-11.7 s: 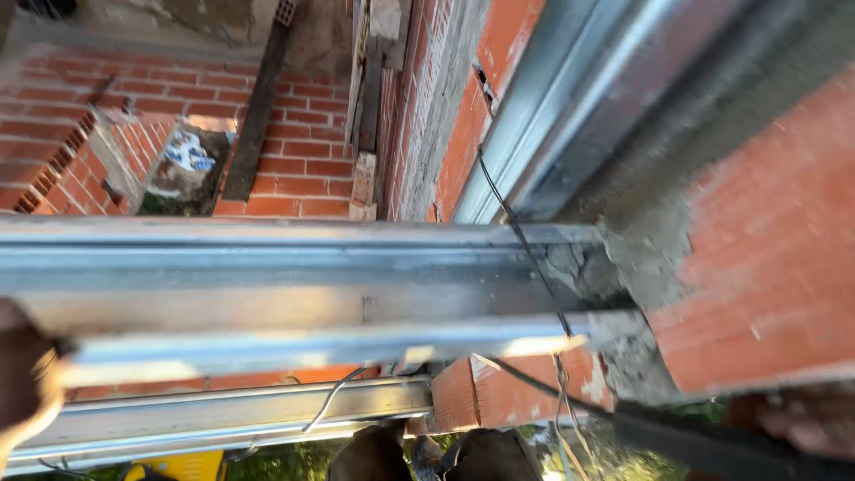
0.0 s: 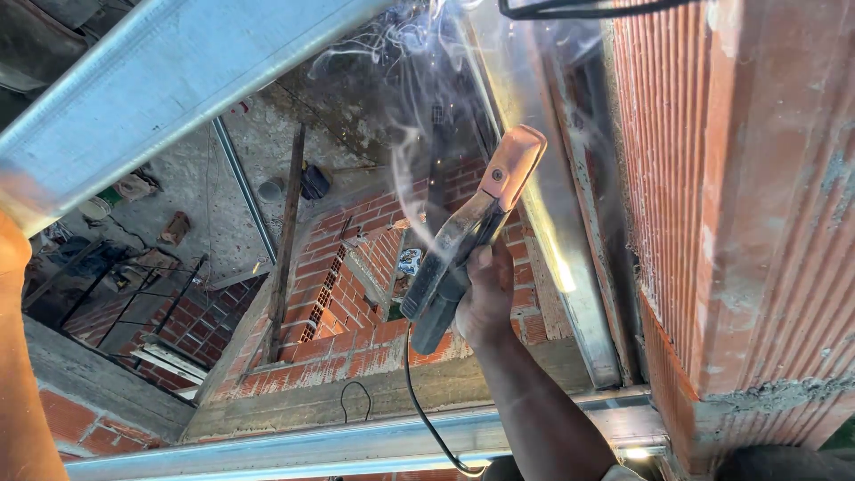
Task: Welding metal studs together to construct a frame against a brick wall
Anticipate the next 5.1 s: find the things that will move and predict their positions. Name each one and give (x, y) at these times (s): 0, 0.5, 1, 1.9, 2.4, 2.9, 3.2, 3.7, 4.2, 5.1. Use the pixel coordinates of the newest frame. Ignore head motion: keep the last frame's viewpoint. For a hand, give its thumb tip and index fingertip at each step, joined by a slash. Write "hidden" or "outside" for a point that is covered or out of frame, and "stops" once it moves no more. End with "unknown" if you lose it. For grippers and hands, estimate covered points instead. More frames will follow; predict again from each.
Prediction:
welding electrode holder with cable: (468, 238) (469, 236) (503, 303) hidden outside outside outside hidden hidden hidden
right hand: (477, 243)/(474, 221) (483, 246)/(477, 219) (517, 320)/(467, 295) unknown

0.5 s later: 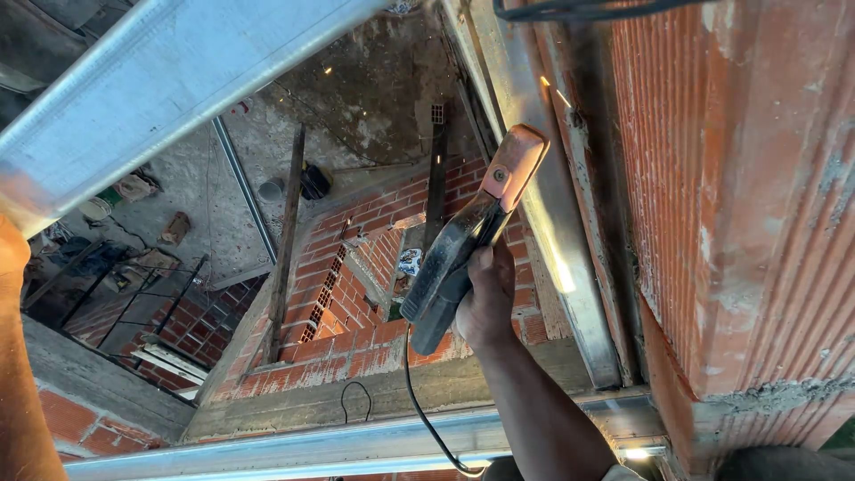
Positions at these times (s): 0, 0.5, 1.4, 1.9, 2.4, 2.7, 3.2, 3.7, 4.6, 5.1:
welding electrode holder with cable: (468, 238) (501, 306) hidden outside outside outside hidden hidden hidden hidden
right hand: (482, 248)/(476, 221) (515, 323)/(465, 298) unknown

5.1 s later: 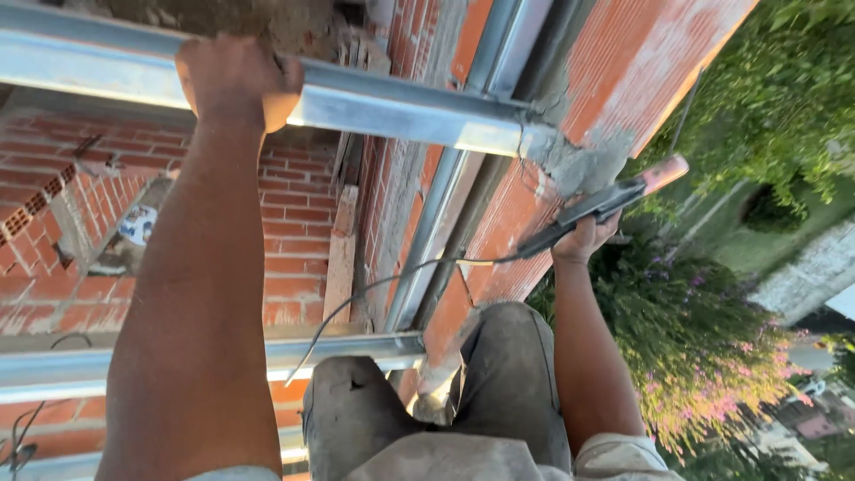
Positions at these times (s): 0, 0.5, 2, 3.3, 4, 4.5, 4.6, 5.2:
welding electrode holder with cable: (601, 206) (594, 210) (632, 132) (618, 126) (616, 124) (608, 126) (607, 127) (606, 117)
left hand: (290, 59)/(258, 103) (300, 66)/(278, 86) (294, 64)/(275, 92) (270, 92)/(265, 105) (272, 90)/(265, 102) stops
right hand: (586, 208)/(610, 183) (578, 209)/(612, 200) (614, 124)/(605, 62) (610, 130)/(604, 80) (608, 128)/(602, 79) (601, 128)/(593, 80) (600, 129)/(593, 81) (601, 122)/(588, 73)

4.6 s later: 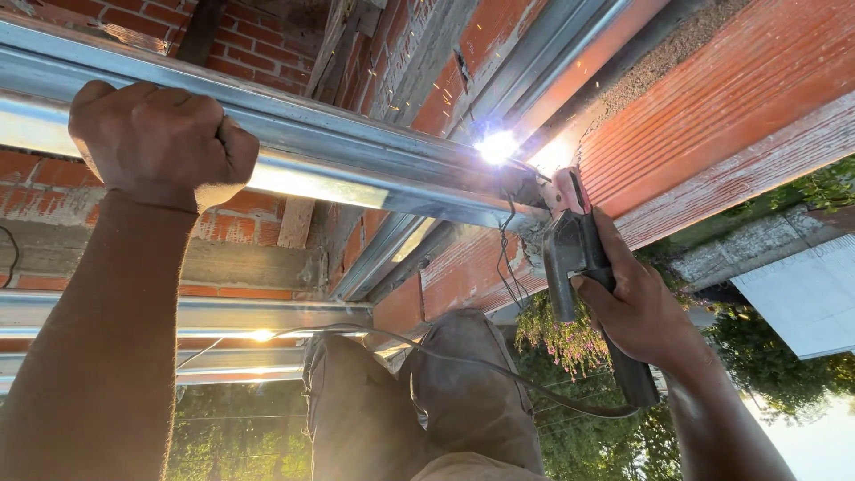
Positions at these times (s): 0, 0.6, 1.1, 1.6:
welding electrode holder with cable: (590, 275) (594, 265) (597, 262) (621, 285)
right hand: (582, 281)/(595, 207) (586, 274)/(593, 197) (585, 264)/(584, 190) (612, 294)/(643, 208)

